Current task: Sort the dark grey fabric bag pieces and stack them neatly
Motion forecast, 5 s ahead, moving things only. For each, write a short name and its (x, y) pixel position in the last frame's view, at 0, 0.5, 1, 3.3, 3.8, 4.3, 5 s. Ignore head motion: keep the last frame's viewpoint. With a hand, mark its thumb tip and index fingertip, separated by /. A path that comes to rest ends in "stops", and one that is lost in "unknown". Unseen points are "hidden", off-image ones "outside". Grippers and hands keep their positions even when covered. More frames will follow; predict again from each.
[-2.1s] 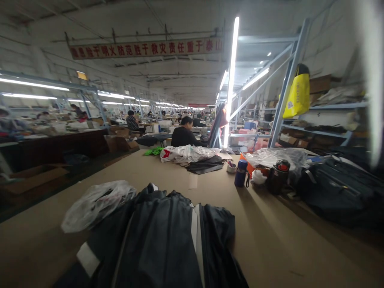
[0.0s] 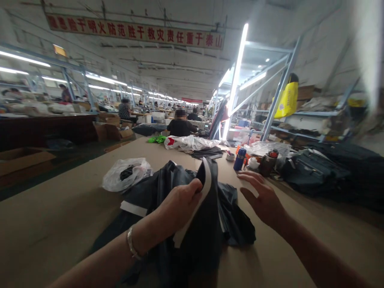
dark grey fabric bag piece: (202, 220) (246, 237) (238, 230) (251, 222) (276, 234) (308, 210) (308, 210)
dark grey fabric bag piece: hidden hidden hidden hidden hidden (233, 209) (229, 199)
left hand: (198, 194)/(198, 197) (231, 230)/(227, 238) (267, 257)/(253, 261) (219, 201)/(221, 202) (246, 215)/(244, 211) (222, 216)/(214, 210) unknown
right hand: (243, 190)/(238, 180) (235, 234)/(229, 232) (257, 268)/(255, 261) (258, 261)/(271, 271) unknown

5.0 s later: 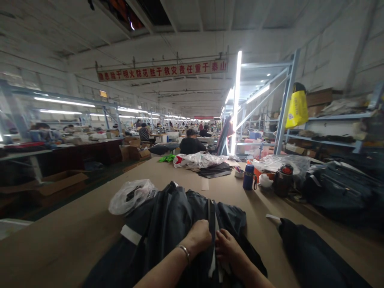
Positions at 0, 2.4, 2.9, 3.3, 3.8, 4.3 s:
dark grey fabric bag piece: (231, 228) outside (240, 276) (305, 236) (304, 233) (328, 260)
right hand: (216, 230)/(216, 230) (249, 272)/(258, 287) (239, 239)/(240, 244) (287, 213)/(278, 227) (295, 204)/(302, 218) (333, 215)/(336, 215)

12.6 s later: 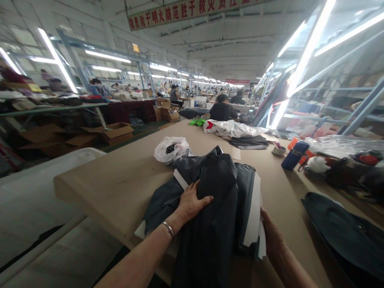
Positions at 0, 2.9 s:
stack of dark grey fabric pieces: (210, 204) (245, 208)
left hand: (211, 197)/(200, 180) (199, 227)/(200, 223)
right hand: (254, 208)/(245, 210) (213, 218)/(214, 203)

